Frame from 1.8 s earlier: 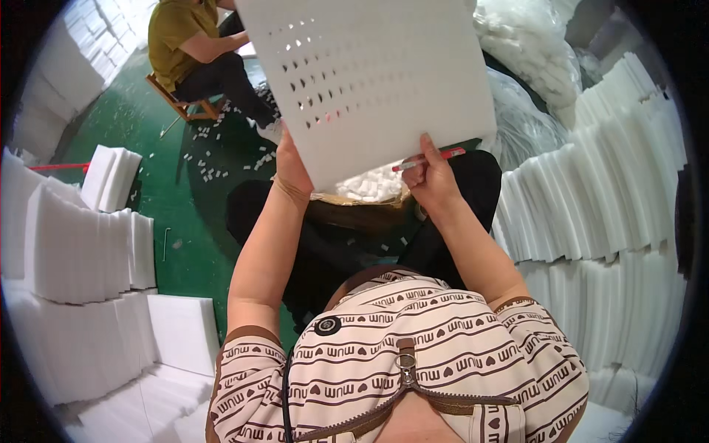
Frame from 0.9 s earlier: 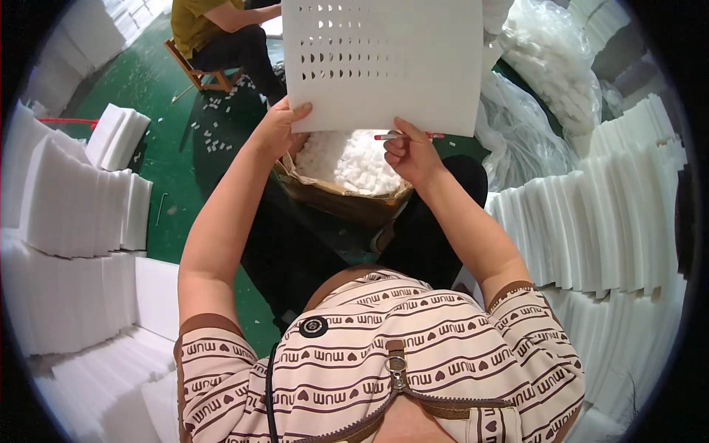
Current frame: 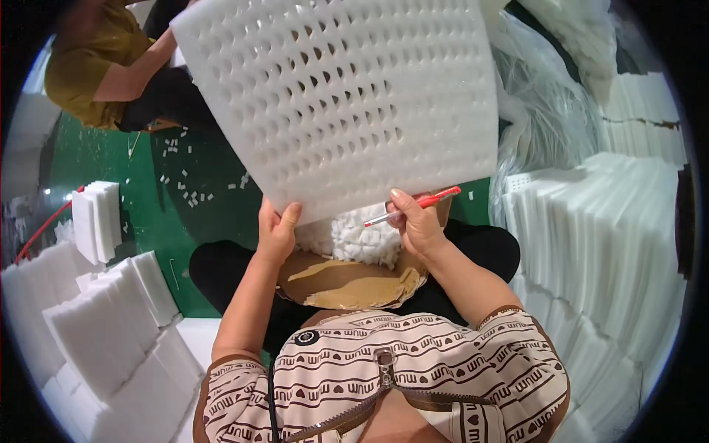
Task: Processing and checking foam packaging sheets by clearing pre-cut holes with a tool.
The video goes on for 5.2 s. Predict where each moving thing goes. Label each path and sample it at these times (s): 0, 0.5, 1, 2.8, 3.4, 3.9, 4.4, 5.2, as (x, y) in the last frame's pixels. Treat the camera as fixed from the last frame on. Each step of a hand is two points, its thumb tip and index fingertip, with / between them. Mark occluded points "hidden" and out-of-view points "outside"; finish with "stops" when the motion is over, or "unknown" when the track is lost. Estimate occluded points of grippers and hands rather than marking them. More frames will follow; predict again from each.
white perforated foam sheet: (349, 89) (381, 117) (368, 175) (383, 187) (380, 184) stops
red pen: (412, 206) (403, 231) (435, 288) (399, 230) (411, 223) (416, 221) (415, 228) (403, 227)
left hand: (297, 205)/(293, 181) (299, 191)/(297, 170) (295, 244)/(293, 217) (325, 242)/(325, 215) unknown
right hand: (392, 195)/(396, 206) (369, 221)/(368, 234) (417, 271)/(409, 288) (394, 211)/(400, 218) (385, 213)/(391, 220) (382, 210)/(382, 220) (383, 213)/(381, 223) (376, 215)/(375, 227)

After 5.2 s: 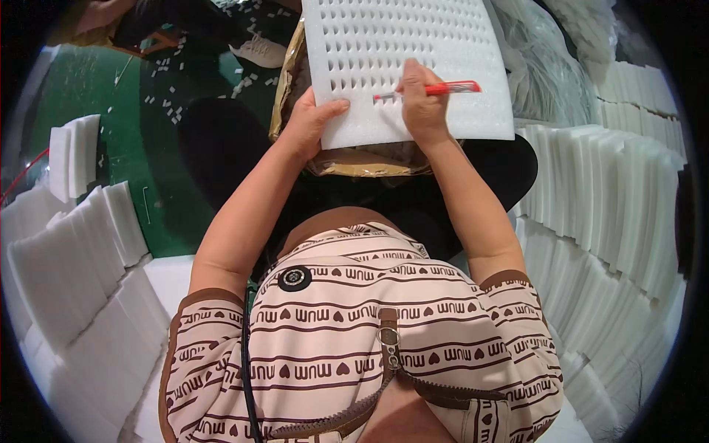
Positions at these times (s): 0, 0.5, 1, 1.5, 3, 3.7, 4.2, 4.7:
red pen: (428, 91) (423, 92) (394, 94) (364, 105) (474, 107) (480, 105) (481, 103) (474, 108)
left hand: (346, 107)/(345, 87) (346, 97)/(348, 88) (337, 85)/(349, 84) (336, 82)/(351, 82) (348, 101)/(347, 83) (347, 102)/(346, 87) unknown
right hand: (400, 73)/(396, 91) (392, 72)/(389, 95) (366, 81)/(367, 99) (344, 86)/(346, 92) (461, 81)/(450, 101) (458, 80)/(446, 96) (451, 80)/(446, 97) (446, 89)/(445, 105)

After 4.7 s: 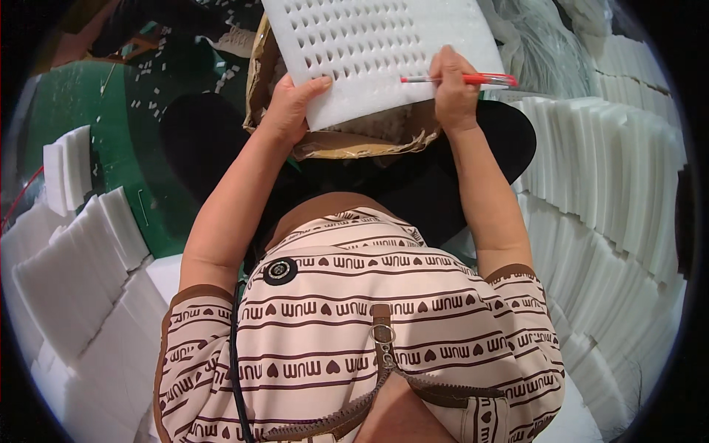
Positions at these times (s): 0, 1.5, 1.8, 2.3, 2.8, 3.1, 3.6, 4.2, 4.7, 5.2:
white perforated foam sheet: (380, 22) (384, 20) (381, 21) (384, 19) (386, 17) (384, 18) (382, 16) outside (392, 11) outside
red pen: (459, 79) (403, 90) (428, 81) (415, 85) (395, 88) (394, 89) (393, 80) (497, 34) (495, 37) (497, 23)
left hand: (325, 84)/(327, 69) (333, 80)/(334, 68) (328, 76)/(331, 68) (320, 64)/(334, 69) (322, 63)/(341, 67) (322, 65)/(338, 69) (320, 61)/(333, 61) (271, 46)/(276, 40) (299, 52)/(299, 52) (265, 39)/(290, 25)
right hand: (426, 61)/(426, 79) (381, 69)/(385, 86) (405, 59)/(400, 79) (394, 64)/(389, 82) (369, 74)/(373, 91) (359, 79)/(369, 93) (372, 61)/(366, 86) (497, 10)/(482, 3) (486, 19)/(470, 16) (481, 6)/outside

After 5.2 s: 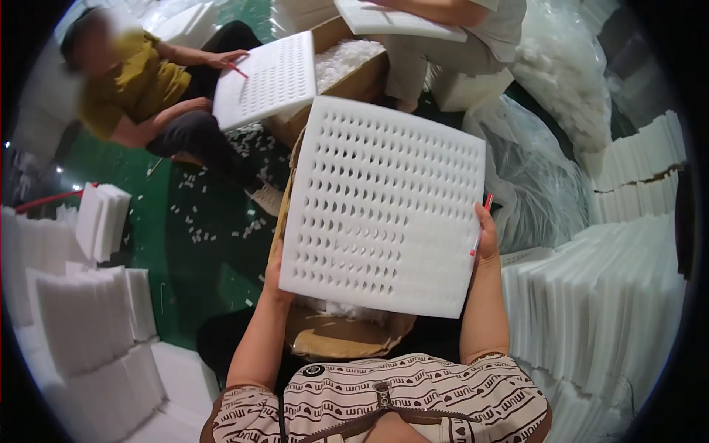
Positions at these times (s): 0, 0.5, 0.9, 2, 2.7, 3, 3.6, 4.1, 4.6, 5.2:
white perforated foam sheet: (384, 204) (304, 243) (304, 243) (314, 269) (334, 266) (333, 265) (346, 265) (351, 274) (349, 267) (350, 265)
red pen: (482, 225) (408, 287) (405, 297) (409, 317) (414, 296) (407, 308) (388, 367) (403, 325) (401, 313) (379, 313)
left hand: (285, 240)/(307, 229) (296, 274)/(326, 258) (303, 276)/(342, 267) (301, 288)/(336, 276) (310, 324)/(321, 291) (349, 339)/(339, 307) (330, 317)/(334, 300) (331, 324)/(341, 307) (332, 319)/(347, 306) (337, 321)/(350, 307)
right hand: (471, 208)/(451, 201) (401, 271)/(378, 260) (401, 280)/(377, 268) (407, 300)/(387, 283) (409, 281)/(397, 268) (402, 293)/(390, 282) (380, 345)/(360, 354) (391, 307)/(382, 323) (382, 303)/(382, 314) (352, 306)/(356, 313)

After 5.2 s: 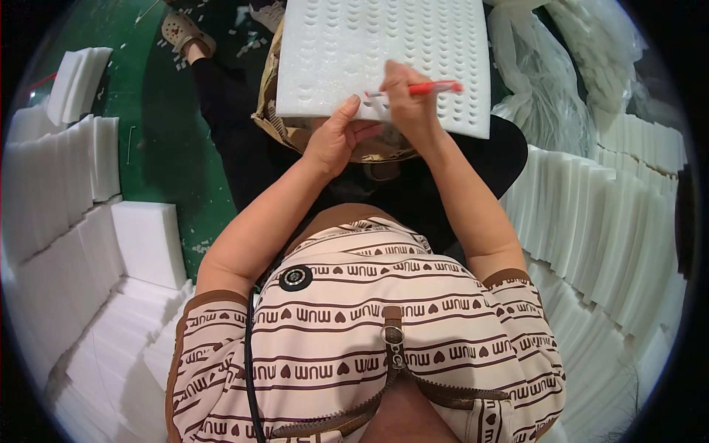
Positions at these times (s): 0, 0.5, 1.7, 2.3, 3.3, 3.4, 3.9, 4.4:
white perforated foam sheet: (384, 39) (390, 40) (398, 47) (403, 49) (412, 42) stops
red pen: (413, 90) (429, 98) (414, 86) (407, 81) (371, 106) (376, 96) (400, 78) (369, 91)
left hand: (354, 101)/(369, 96) (358, 102)/(369, 93) (328, 97)/(338, 91) (338, 104)/(342, 93) (346, 102)/(350, 108) (346, 98)/(349, 105) (349, 95)/(352, 96) (361, 107)/(347, 75)
right hand: (384, 72)/(383, 89) (400, 77)/(397, 89) (387, 71)/(385, 92) (381, 62)/(381, 85) (364, 81)/(372, 105) (358, 83)/(367, 103) (368, 67)/(368, 91) (359, 68)/(367, 88)

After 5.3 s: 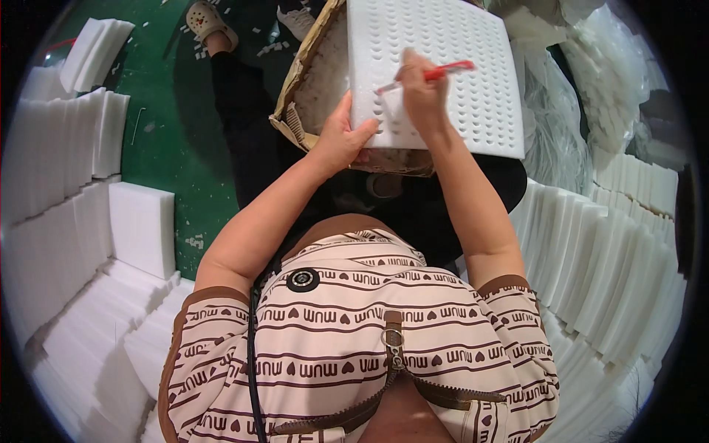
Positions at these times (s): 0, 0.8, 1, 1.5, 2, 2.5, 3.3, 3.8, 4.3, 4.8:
red pen: (425, 78) (421, 83) (415, 78) (453, 73) (408, 81) (414, 84) (420, 98) (447, 112) (435, 128) (454, 138)
left hand: (375, 125)/(367, 92) (379, 116)/(374, 93) (376, 116)/(371, 93) (371, 119)/(368, 97) (371, 120)/(371, 97) (368, 118)/(368, 94) stops
right hand: (397, 60)/(399, 84) (394, 70)/(393, 89) (391, 66)/(390, 86) (433, 48)/(419, 67) (396, 68)/(398, 89) (401, 72)/(399, 92) (399, 87)/(402, 108) (404, 95)/(405, 117) (405, 108)/(407, 126) (434, 107)/(430, 132)

